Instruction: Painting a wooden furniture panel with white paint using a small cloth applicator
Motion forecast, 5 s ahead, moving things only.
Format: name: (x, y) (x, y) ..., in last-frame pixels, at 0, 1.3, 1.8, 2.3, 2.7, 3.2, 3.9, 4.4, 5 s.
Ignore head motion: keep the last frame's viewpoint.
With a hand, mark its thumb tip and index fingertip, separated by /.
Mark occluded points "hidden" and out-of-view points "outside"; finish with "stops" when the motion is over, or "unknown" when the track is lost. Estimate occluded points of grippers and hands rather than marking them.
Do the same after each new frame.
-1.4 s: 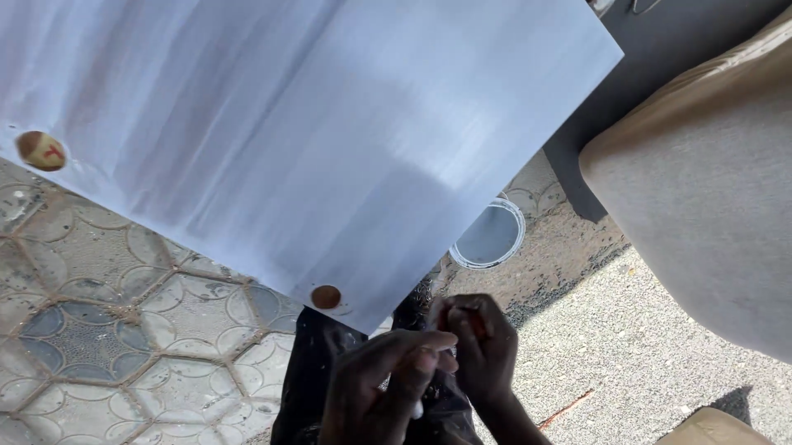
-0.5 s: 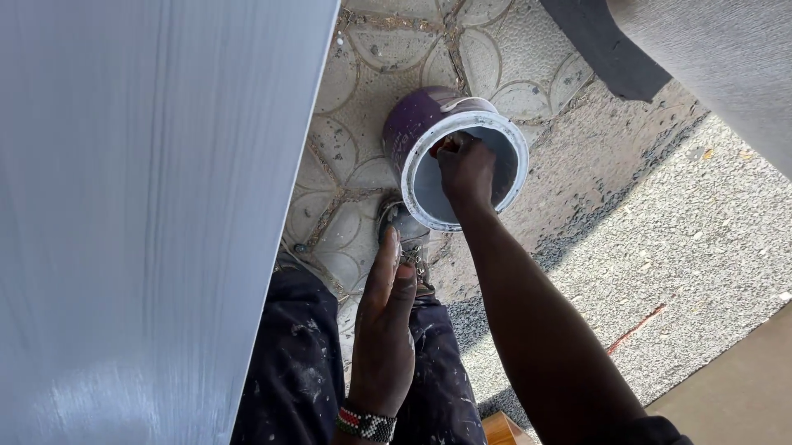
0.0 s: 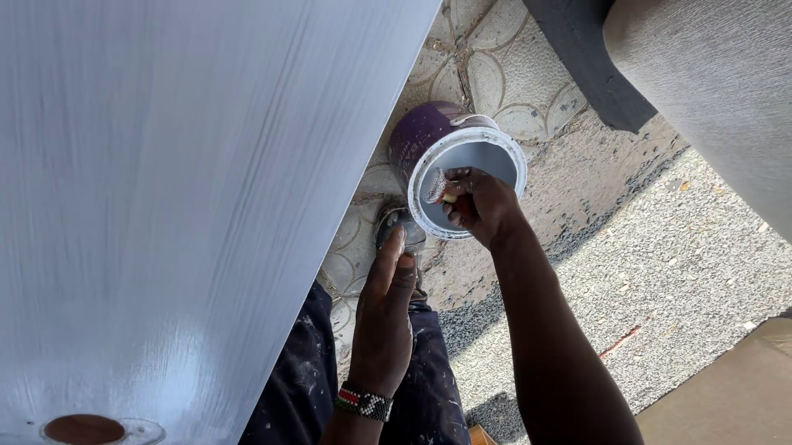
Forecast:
small round paint applicator with orange handle: (439, 188) (453, 158) (452, 182) (443, 202) (456, 214) hidden outside hidden hidden
left hand: (405, 262)/(400, 226) (409, 279)/(406, 238) (399, 266)/(404, 235) (388, 263)/(400, 233) (411, 272)/(441, 252) unknown
right hand: (458, 188)/(449, 177) (444, 164)/(450, 169) (465, 186)/(460, 171) (449, 181)/(446, 173) (468, 198)/(461, 203) unknown

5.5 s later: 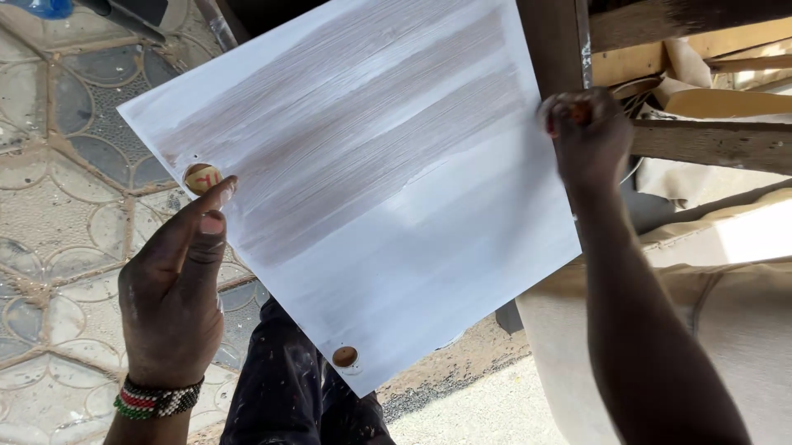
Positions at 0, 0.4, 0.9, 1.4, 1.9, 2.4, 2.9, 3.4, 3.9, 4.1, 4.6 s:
small round paint applicator with orange handle: (567, 115) (487, 153) (394, 198) (553, 73) (243, 347) (442, 329) (430, 309) (421, 319) (415, 322) (433, 332) (491, 269)
left hand: (209, 220)/(225, 187) (204, 209)/(220, 175) (199, 202)/(219, 176) (183, 187)/(214, 166) (253, 314)/(266, 297) (451, 368)/(441, 351) (442, 340)/(429, 333) (442, 330)/(431, 326) (434, 328)/(426, 326) (443, 346)/(445, 335) (404, 319)/(423, 298)
right hand: (562, 112)/(563, 112) (218, 338)/(227, 337) (395, 196)/(388, 184) (529, 101)/(516, 90) (246, 347)/(240, 332) (439, 336)/(437, 327) (428, 312)/(425, 311) (426, 323)/(426, 320) (424, 322)/(424, 324) (438, 327)/(438, 329) (514, 275)/(502, 257)

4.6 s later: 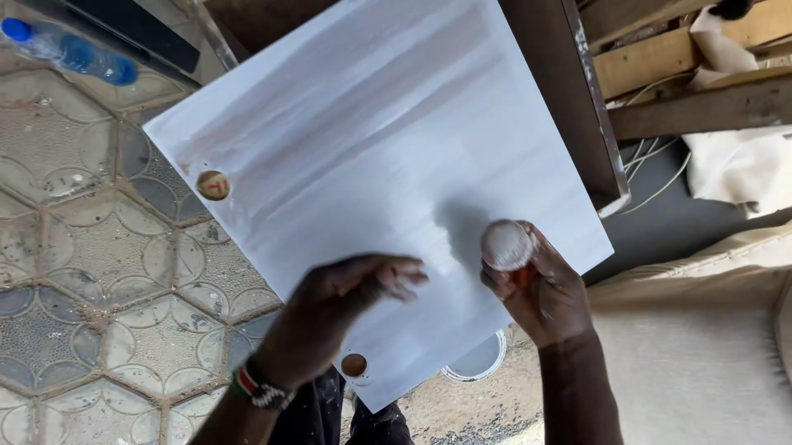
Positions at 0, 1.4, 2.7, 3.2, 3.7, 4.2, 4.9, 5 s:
small round paint applicator with orange handle: (507, 247) (265, 237) (322, 185) (325, 169) (329, 154) (455, 366) (460, 335) (460, 334)
left hand: (392, 275)/(422, 267) (281, 43)/(256, 28) outside/(254, 34) (257, 17)/(257, 36) (253, 19)/(254, 35) (418, 335)/(426, 305) (455, 391)/(444, 360) (455, 389)/(441, 358)
right hand: (533, 250)/(519, 234) (267, 222)/(270, 212) (307, 175)/(328, 177) (190, 259)/(190, 250) (333, 150)/(328, 145) (467, 361)/(461, 359) (455, 335)/(454, 334) (456, 335)/(455, 334)

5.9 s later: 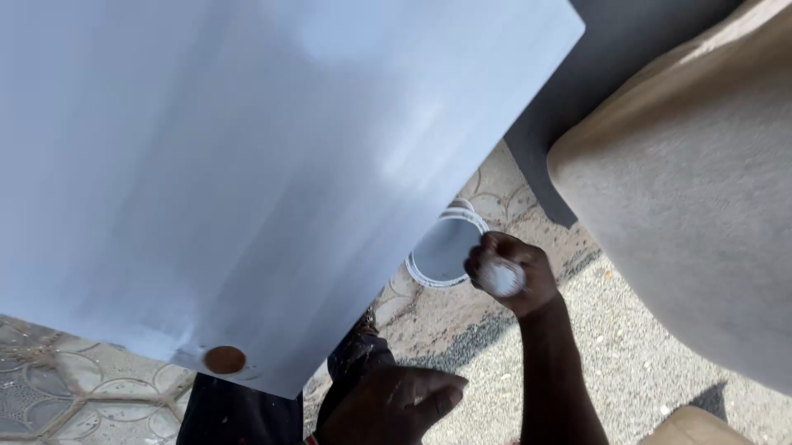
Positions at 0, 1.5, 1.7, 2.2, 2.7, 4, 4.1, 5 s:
small round paint applicator with orange handle: (500, 276) hidden hidden hidden outside hidden hidden outside
left hand: (460, 383)/(468, 377) outside outside outside outside outside outside unknown
right hand: (509, 258)/(492, 253) outside outside outside outside outside outside outside

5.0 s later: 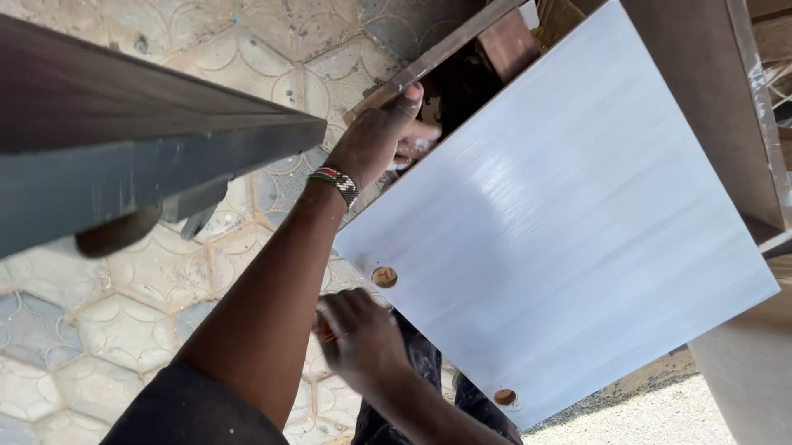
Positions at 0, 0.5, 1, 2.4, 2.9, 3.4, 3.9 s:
small round paint applicator with orange handle: (324, 330) (376, 264) (333, 250) (565, 324) (566, 342) (559, 343) (678, 415)
left hand: (410, 86)/(439, 129) (296, 245)/(348, 231) (279, 254)/(345, 231) (584, 387)/(563, 362) (572, 374)/(559, 358) (555, 372)/(557, 359) (552, 364)/(571, 349)
right hand: (321, 319)/(323, 318) (376, 274)/(370, 255) (334, 254)/(335, 244) (563, 327)/(557, 324) (577, 341)/(570, 335) (573, 338)/(572, 341) (700, 416)/(674, 401)

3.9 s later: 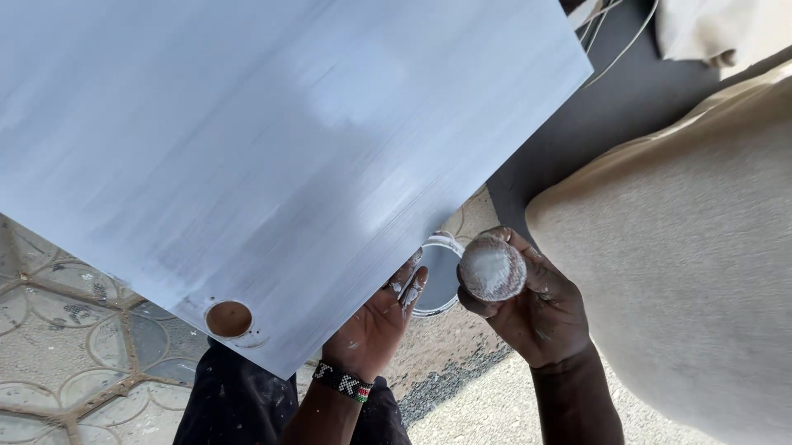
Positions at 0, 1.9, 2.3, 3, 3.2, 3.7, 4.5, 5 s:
small round paint applicator with orange handle: (491, 268) (232, 419) (595, 12) (575, 7) (256, 310) (438, 294) (412, 273) (406, 287)
left hand: (349, 269)/(377, 245) (327, 289)/(317, 315) (322, 298)/(380, 274) (321, 325)/(361, 322) (349, 310)/(364, 306) (366, 303)/(377, 305) (372, 305)/(383, 287) (363, 308)/(373, 290)
right hand: (518, 256)/(485, 249) (283, 339)/(276, 340) (579, 21)/(586, 25) (569, 12)/(574, 8) (291, 283)/(272, 285) (440, 293)/(435, 292) (425, 270)/(416, 269) (419, 282)/(412, 277)

